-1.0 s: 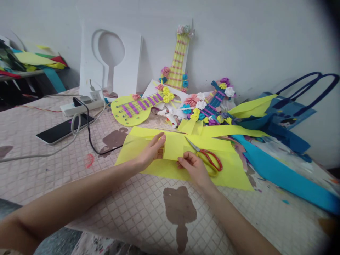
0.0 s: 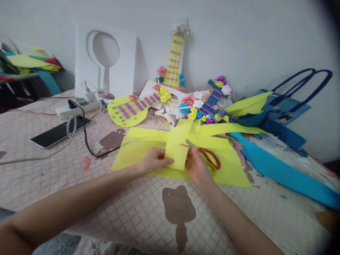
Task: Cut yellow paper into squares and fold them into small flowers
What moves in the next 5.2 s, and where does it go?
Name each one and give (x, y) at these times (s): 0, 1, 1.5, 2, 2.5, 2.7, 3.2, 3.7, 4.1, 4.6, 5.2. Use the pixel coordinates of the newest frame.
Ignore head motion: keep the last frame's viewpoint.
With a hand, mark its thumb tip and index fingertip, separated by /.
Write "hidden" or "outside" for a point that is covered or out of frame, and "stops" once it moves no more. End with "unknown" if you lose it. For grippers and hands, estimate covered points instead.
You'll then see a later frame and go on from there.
left hand: (175, 162)/(174, 163) (175, 158)/(177, 153) (175, 157)/(176, 154) (174, 154)/(171, 155) (173, 153)/(168, 155) (173, 154)/(169, 153) (171, 150)/(166, 149) (170, 148)/(166, 148) (172, 153)/(168, 151) (170, 152)/(168, 138) (171, 154)/(172, 152)
right hand: (194, 147)/(181, 147) (181, 155)/(184, 145) (179, 157)/(182, 159) (179, 156)/(183, 159) (180, 156)/(183, 158) (181, 155)/(185, 158) (179, 156)/(180, 157) (175, 160)/(175, 159) (181, 156)/(188, 142) (183, 156)/(183, 151) (184, 155)/(182, 153)

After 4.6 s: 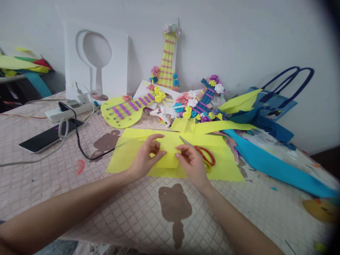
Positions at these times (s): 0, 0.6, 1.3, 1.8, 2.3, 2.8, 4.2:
folded yellow paper strip: (169, 153) (170, 154) (170, 162) (171, 161) (172, 157) (171, 157) (167, 156)
left hand: (165, 152)/(163, 138) (166, 153)/(167, 151) (171, 157)/(170, 154) (169, 161)/(172, 160) (164, 144)/(172, 151) (168, 153)/(171, 153) (165, 149)/(166, 153)
right hand: (178, 154)/(178, 150) (179, 154)/(177, 151) (179, 152)/(181, 154) (181, 153)/(179, 146) (179, 152)/(180, 153) (181, 149)/(180, 152) (177, 153)/(180, 158)

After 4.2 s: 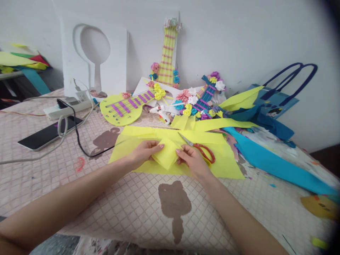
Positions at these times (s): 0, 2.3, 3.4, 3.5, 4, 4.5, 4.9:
folded yellow paper strip: (167, 154) (169, 156) (169, 159) (170, 158) (172, 158) stops

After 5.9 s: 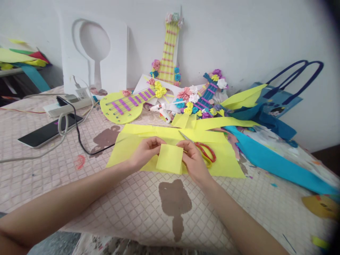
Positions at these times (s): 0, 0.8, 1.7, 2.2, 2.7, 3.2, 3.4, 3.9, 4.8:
folded yellow paper strip: (171, 159) (169, 160) (168, 163) (168, 163) (169, 165) (168, 165) (168, 162) stops
left hand: (168, 147)/(165, 147) (168, 147)/(166, 147) (171, 150)/(167, 155) (171, 152)/(166, 155) (172, 152)/(167, 156) (171, 153)/(167, 156) (168, 152)/(168, 152) (168, 144)/(168, 151) (170, 150)/(168, 155)
right hand: (177, 152)/(179, 147) (178, 151)/(178, 149) (176, 153)/(176, 151) (175, 150)/(176, 153) (174, 151)/(175, 156) (173, 152)/(174, 157) (176, 150)/(175, 154) stops

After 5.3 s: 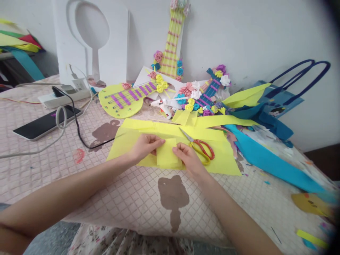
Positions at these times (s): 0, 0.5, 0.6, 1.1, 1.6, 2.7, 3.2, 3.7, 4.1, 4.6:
folded yellow paper strip: (168, 154) (168, 150) (168, 151) (170, 148) (172, 150) (163, 157) (161, 161) (161, 161) (165, 157) (168, 154)
left hand: (166, 142)/(163, 147) (167, 145)/(163, 146) (166, 144)/(163, 145) (168, 151)/(165, 148) (172, 155)/(168, 153) (169, 146)/(168, 149) (171, 147)/(167, 150) (170, 145)/(163, 152) (167, 137)/(160, 150) (163, 133)/(161, 147)
right hand: (173, 149)/(177, 154) (175, 148)/(178, 152) (174, 149)/(178, 153) (175, 149)/(178, 153) (174, 152)/(170, 147) (166, 163)/(164, 159) (164, 166)/(164, 164) (164, 165)/(165, 163) (167, 162)/(164, 156) (169, 158)/(167, 151)

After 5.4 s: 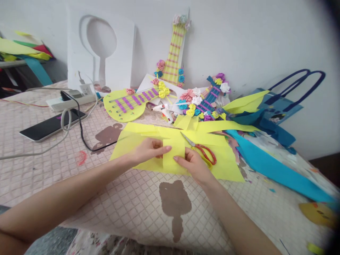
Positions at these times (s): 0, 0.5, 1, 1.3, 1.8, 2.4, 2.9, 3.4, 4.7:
right hand: (175, 157)/(172, 152) (179, 152)/(182, 157) (183, 150)/(186, 141) (179, 154)/(180, 148) (181, 152)/(180, 149) (182, 151)/(181, 150) (183, 151)/(182, 151) stops

